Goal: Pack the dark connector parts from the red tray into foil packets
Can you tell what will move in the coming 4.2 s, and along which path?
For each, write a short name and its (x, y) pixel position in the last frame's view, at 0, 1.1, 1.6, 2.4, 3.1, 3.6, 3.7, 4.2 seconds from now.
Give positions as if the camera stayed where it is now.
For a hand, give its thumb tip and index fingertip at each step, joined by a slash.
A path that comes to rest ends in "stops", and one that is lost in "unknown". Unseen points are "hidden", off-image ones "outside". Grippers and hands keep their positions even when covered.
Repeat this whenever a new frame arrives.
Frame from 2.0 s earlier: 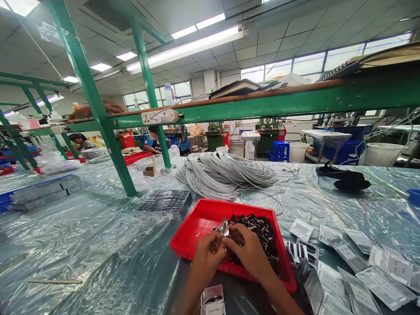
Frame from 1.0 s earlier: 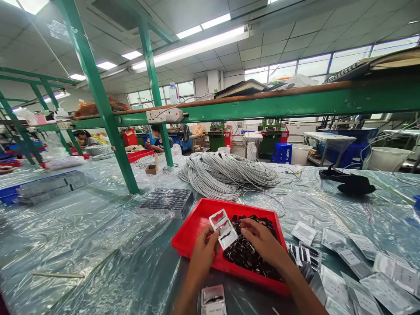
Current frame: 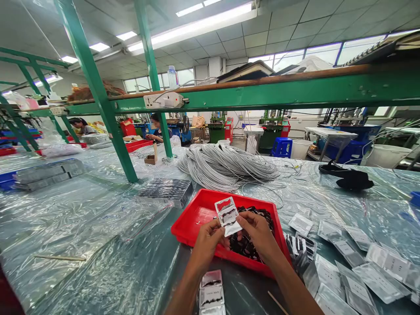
clear plastic blister packet: (228, 216) (225, 219) (225, 220) (231, 219) (157, 255) (146, 241) stops
silver-white blister packet: (212, 293) (212, 293) (212, 293) (212, 293) (212, 293) (212, 271) (223, 246) (236, 226)
left hand: (227, 226)/(231, 227) (230, 231)/(229, 234) (228, 230)/(222, 235) (226, 238)/(226, 242) (167, 259)/(169, 272) (202, 292)/(206, 287) (215, 262)/(219, 260) (230, 226)/(230, 233)
right hand: (237, 216)/(233, 220) (234, 219)/(230, 225) (233, 220)/(232, 228) (233, 235)/(230, 232) (229, 240)/(222, 240) (212, 262)/(214, 261) (222, 237)/(223, 238) (239, 220)/(235, 218)

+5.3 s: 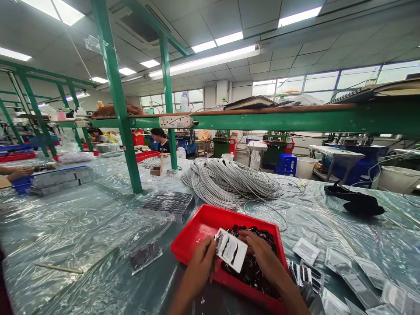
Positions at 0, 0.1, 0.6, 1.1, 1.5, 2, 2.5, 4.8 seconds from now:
silver-white blister packet: (230, 249) (230, 256) (233, 254) (220, 241) (223, 245) (224, 241) (223, 241) (141, 284)
left hand: (219, 240)/(219, 253) (221, 243)/(221, 255) (228, 255)/(231, 260) (223, 246)/(222, 253) (224, 247)/(219, 257) (224, 249)/(227, 254) (221, 251)/(227, 249) outside
right hand: (247, 236)/(237, 234) (240, 237)/(230, 240) (233, 240)/(229, 243) (225, 247)/(225, 241) (243, 243)/(236, 241) (229, 241)/(227, 246) (231, 244)/(226, 249) outside

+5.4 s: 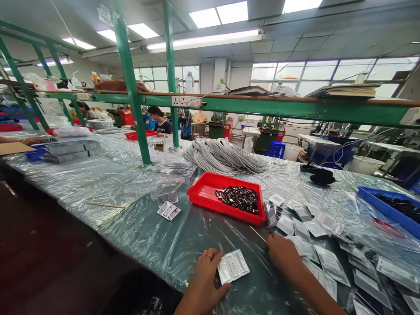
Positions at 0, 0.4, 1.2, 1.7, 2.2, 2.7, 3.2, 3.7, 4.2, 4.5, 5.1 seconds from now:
silver-white blister packet: (232, 266) (226, 269) (224, 266) (230, 269) (231, 269) (233, 267) (238, 265) (214, 244) (200, 236) stops
silver-white blister packet: hidden hidden hidden hidden hidden hidden hidden hidden hidden (275, 261) (253, 274)
thin wooden stick: (259, 235) (247, 222) (244, 238) (249, 223) (251, 223) (259, 240) (257, 222) (276, 234) (249, 245) (264, 237) (266, 226)
left hand: (225, 290)/(225, 255) (227, 285)/(221, 248) (226, 283)/(222, 250) (232, 286)/(229, 256) (234, 287)/(228, 255) (234, 284)/(229, 257) (242, 268)/(235, 255) (214, 250)/(210, 236) (233, 284)/(231, 267) (243, 299)/(242, 278) (256, 288)/(248, 264)
right hand: (278, 246)/(272, 247) (233, 226)/(238, 247) (226, 244)/(235, 265) (230, 224)/(237, 243) (232, 227)/(238, 247) (239, 240)/(248, 262) (238, 224)/(244, 242) (273, 236)/(275, 244) (265, 262)/(256, 246) (275, 258)/(270, 245) (251, 231)/(259, 252)

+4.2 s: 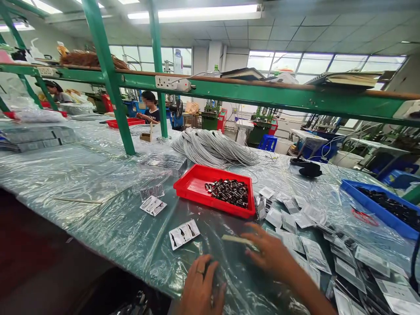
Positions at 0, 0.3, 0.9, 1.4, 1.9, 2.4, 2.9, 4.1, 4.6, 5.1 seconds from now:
silver-white blister packet: hidden (262, 255) (239, 269) (235, 260) (245, 265) (247, 261) (252, 261) (209, 196) (206, 189) (210, 180)
thin wooden stick: (238, 240) (252, 231) (256, 221) (252, 235) (262, 218) (274, 242) (271, 220) hidden hidden hidden
left hand: (219, 280)/(217, 264) (229, 294)/(228, 274) (242, 282)/(236, 258) (238, 272)/(237, 258) (247, 274)/(241, 254) (248, 272)/(242, 254) (256, 267)/(247, 249) (209, 184)/(209, 194) (212, 180)/(208, 188) (209, 178)/(210, 181)
right hand: (253, 257)/(245, 240) (262, 252)/(258, 238) (240, 227)/(247, 247) (239, 247)/(250, 270) (245, 224)/(253, 243) (254, 246)/(266, 270) (254, 222)/(261, 241) (214, 187)/(212, 198) (209, 185)/(211, 187) (215, 181)/(215, 179)

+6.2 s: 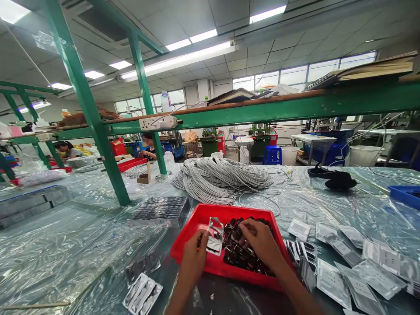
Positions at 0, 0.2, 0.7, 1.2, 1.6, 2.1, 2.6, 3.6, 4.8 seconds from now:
silver-white blister packet: outside outside outside outside outside outside (208, 264) (233, 234) (230, 228)
silver-white blister packet: (215, 236) (220, 233) (220, 234) (221, 235) (221, 241) (134, 271) (137, 269) stops
left hand: (213, 232)/(212, 242) (217, 235)/(221, 238) (220, 241)/(221, 250) (221, 244)/(220, 254) (224, 249)/(222, 260) (139, 274)/(142, 281) (193, 286)/(198, 292) (225, 237)/(229, 239) (225, 239)/(227, 244)
right hand: (238, 228)/(237, 233) (231, 232)/(232, 238) (224, 235)/(226, 248) (224, 245)/(226, 247) (224, 252)/(226, 253) (225, 257)/(221, 249) (212, 287)/(213, 255) (241, 219)/(240, 227) (238, 222)/(235, 226)

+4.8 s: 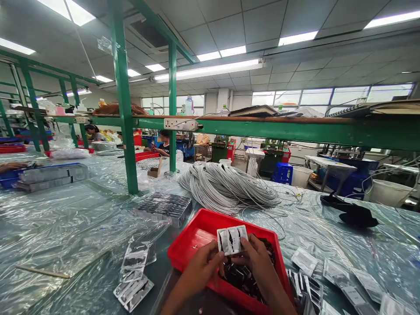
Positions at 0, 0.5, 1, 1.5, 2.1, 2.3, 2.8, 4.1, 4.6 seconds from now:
silver-white blister packet: (232, 240) (222, 249) (230, 256) (227, 247) (222, 242) (223, 245) (224, 246) (223, 242) (231, 265)
left hand: (226, 250)/(227, 256) (226, 251)/(225, 262) (224, 246)/(220, 260) (224, 250)/(224, 261) (226, 250)/(225, 261) (226, 254)/(225, 266) (220, 244)/(216, 257) (228, 258)/(228, 258) (218, 276)/(225, 279)
right hand: (242, 236)/(237, 239) (223, 256)/(221, 242) (246, 242)/(242, 236) (231, 244)/(227, 239) (224, 251)/(223, 245) (227, 258)/(225, 249) (245, 240)/(242, 237) (229, 260)/(224, 244) (225, 271)/(219, 264)

